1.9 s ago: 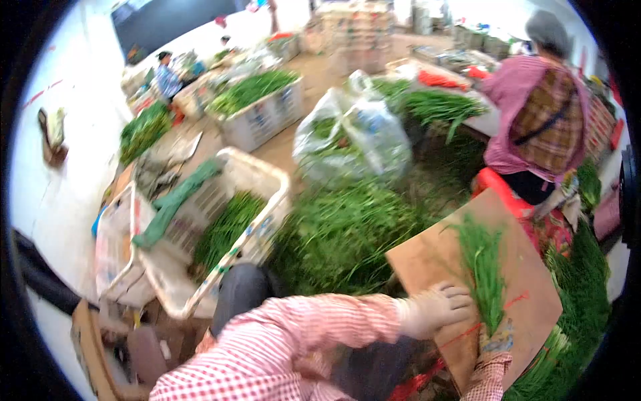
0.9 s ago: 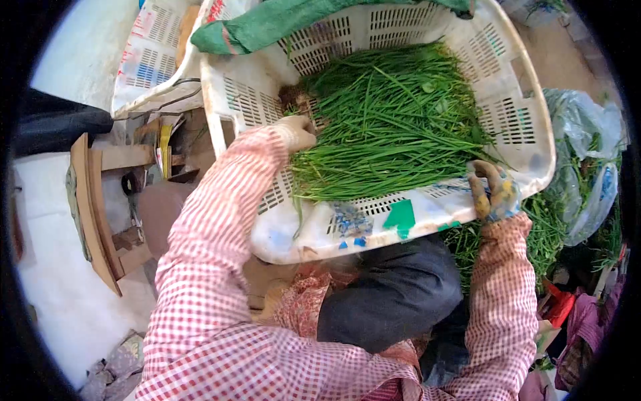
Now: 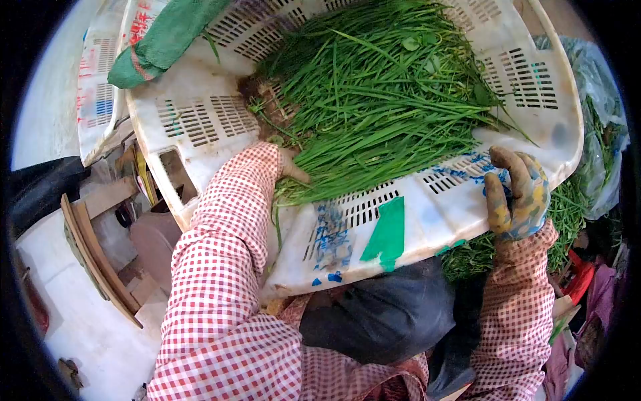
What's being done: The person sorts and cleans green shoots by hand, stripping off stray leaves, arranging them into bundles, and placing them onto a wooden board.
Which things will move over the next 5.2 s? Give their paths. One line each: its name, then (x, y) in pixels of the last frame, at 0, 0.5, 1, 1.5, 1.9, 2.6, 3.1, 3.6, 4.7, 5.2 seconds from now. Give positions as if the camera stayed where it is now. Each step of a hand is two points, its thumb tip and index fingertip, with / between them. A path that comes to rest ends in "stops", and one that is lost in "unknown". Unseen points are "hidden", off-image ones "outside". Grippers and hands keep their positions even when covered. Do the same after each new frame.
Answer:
white plastic crate with green cloth on its rim: (351, 125) (350, 129) (357, 126) (363, 108) (381, 96) (399, 106) (387, 132) (443, 187) stops
large bunch of green shoots: (376, 155) (367, 159) (356, 161) (371, 162) (369, 165) (324, 206) (221, 304) (509, 392) hidden hidden
left hand: (306, 182)/(294, 155) (321, 156)/(323, 154) (318, 177)/(321, 180) (333, 211)/(350, 189) (335, 224)/(354, 199) (264, 269)/(292, 232) (200, 367)/(229, 326) outside unknown
right hand: (492, 176)/(501, 150) (492, 175)/(498, 150) (493, 175)/(501, 150) (493, 177)/(502, 151) (493, 177)/(506, 152) (495, 184)/(504, 157) (522, 252)/(506, 225) outside/(504, 384) (535, 399)/(553, 387) unknown

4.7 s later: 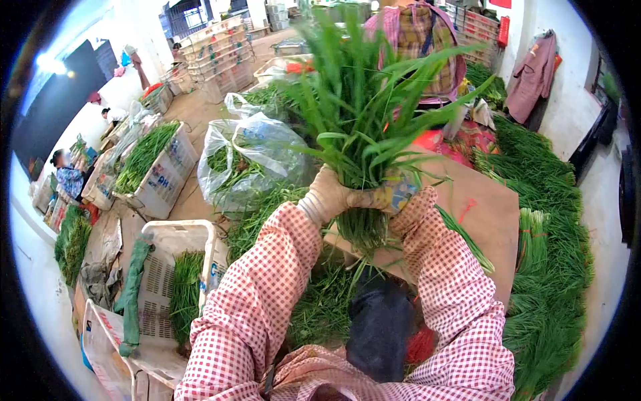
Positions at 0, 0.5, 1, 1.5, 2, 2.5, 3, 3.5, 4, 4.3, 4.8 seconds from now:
large bunch of green shoots: (359, 135) (227, 191) (225, 275) (239, 311) (260, 352) (260, 348) (265, 345) (277, 342) (278, 340) (282, 345) (296, 346)
left hand: (359, 168)/(371, 153) (250, 217)/(273, 207) (209, 285)/(243, 288) (235, 328)/(258, 319) outside/(259, 374) (265, 395)/(274, 377) (272, 394)/(272, 374) (267, 381)/(275, 367) (258, 369)/(269, 358) (273, 379)/(282, 367) (283, 386)/(293, 372)
right hand: (400, 181)/(392, 153) (250, 215)/(248, 196) (221, 281)/(203, 265) (246, 374)/(225, 366) (295, 288)/(287, 281) (304, 296)/(301, 287) (315, 246)/(317, 244) (291, 313)/(278, 297) (273, 311)/(281, 296) (278, 303)/(283, 300) (255, 301)/(259, 291)

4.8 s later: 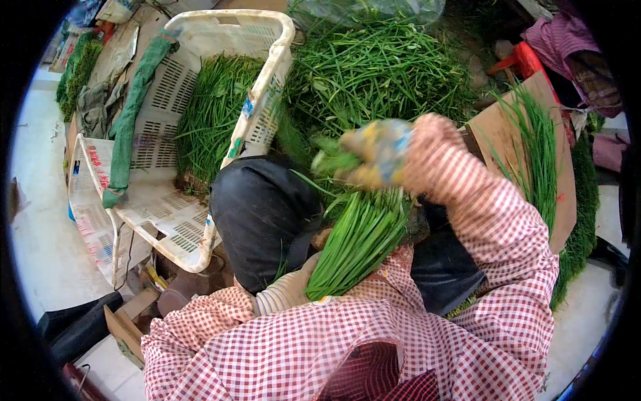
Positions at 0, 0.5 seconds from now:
left hand: (323, 291)/(341, 272) (320, 287)/(329, 264)
right hand: (355, 173)/(359, 154) (366, 138)/(364, 141)

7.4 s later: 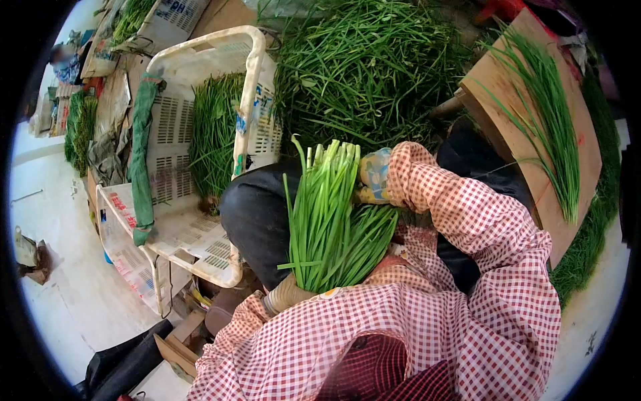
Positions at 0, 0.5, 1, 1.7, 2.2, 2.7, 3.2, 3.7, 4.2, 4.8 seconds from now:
large bunch of green shoots: hidden hidden (351, 231) (402, 270) (390, 243) (378, 238) (360, 230) (327, 225) (360, 266) (396, 277)
right hand: (360, 198)/(361, 183) (411, 140)/(408, 128) (388, 130)/(315, 136) (469, 179)/(417, 159) (437, 152)/(415, 155) (471, 86)/(452, 92) (387, 135)/(382, 136) (418, 195)/(390, 164) (433, 258)/(424, 135) (452, 293)/(447, 184)

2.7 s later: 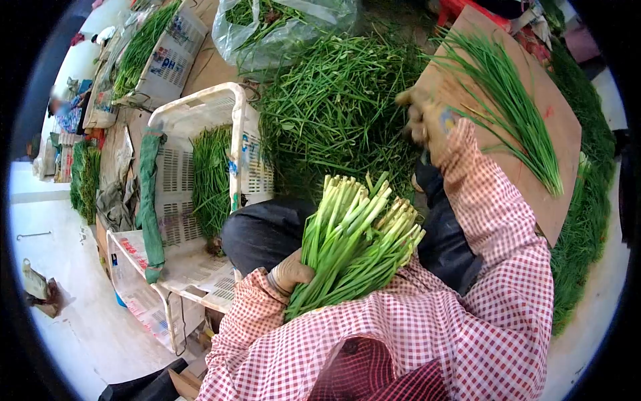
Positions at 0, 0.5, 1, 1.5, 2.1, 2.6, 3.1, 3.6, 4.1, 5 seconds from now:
large bunch of green shoots: (351, 246) (339, 244) (310, 243) (321, 259) (360, 270) (352, 295) (349, 275) (328, 255) (336, 98) (279, 213)
left hand: (314, 279)/(344, 240) (314, 276)/(328, 247) (268, 273)/(291, 246) (304, 298)/(315, 216) (380, 290)/(341, 227) (360, 295)/(348, 239) (372, 275)/(357, 234) (280, 277)/(249, 168) (253, 266)/(241, 256) (268, 205)/(320, 166)
right hand: (409, 98)/(398, 108) (345, 159)/(345, 160) (381, 203)/(356, 183) (367, 237)/(352, 148) (404, 272)/(386, 183) (382, 252)/(385, 221) (355, 246)/(361, 202) (400, 152)/(407, 95) outside (342, 243)/(360, 225)

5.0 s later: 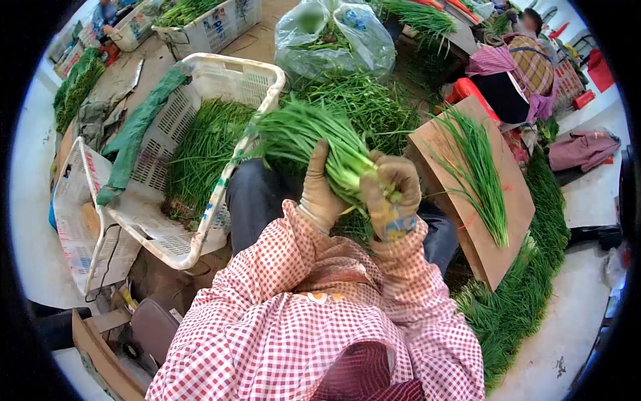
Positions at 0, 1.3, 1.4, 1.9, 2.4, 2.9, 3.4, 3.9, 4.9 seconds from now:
large bunch of green shoots: (320, 148) (338, 142) (338, 155) (353, 114) (486, 154) (475, 172) (493, 175) (499, 189) (499, 188)
left hand: (312, 141)/(354, 137) (324, 156)/(359, 155) (325, 163)/(357, 160) (370, 147)/(383, 135) (497, 176)/(500, 172) (459, 98)/(449, 88) (492, 215)/(522, 214) (493, 209)/(512, 201) (489, 211)/(517, 200)
right hand: (366, 180)/(386, 167) (377, 219)/(359, 194) (375, 223)/(351, 205) (381, 226)/(418, 165) (486, 223)/(508, 192) (490, 232)/(494, 223) (497, 233)/(503, 218) (517, 231)/(519, 212) (494, 280)/(494, 275)

